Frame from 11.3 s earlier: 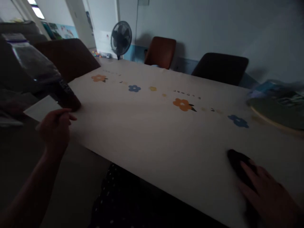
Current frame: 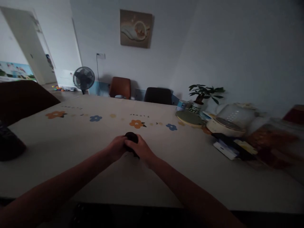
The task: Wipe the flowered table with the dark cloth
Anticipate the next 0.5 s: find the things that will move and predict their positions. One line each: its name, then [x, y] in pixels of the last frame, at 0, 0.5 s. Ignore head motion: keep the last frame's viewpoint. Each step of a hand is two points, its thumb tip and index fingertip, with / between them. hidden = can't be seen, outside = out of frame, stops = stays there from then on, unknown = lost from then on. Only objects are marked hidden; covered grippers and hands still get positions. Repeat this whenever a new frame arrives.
dark cloth: [132, 141] [120, 142]
left hand: [131, 141]/[133, 141] [113, 148]/[117, 137]
right hand: [126, 141]/[129, 136] [114, 150]/[114, 144]

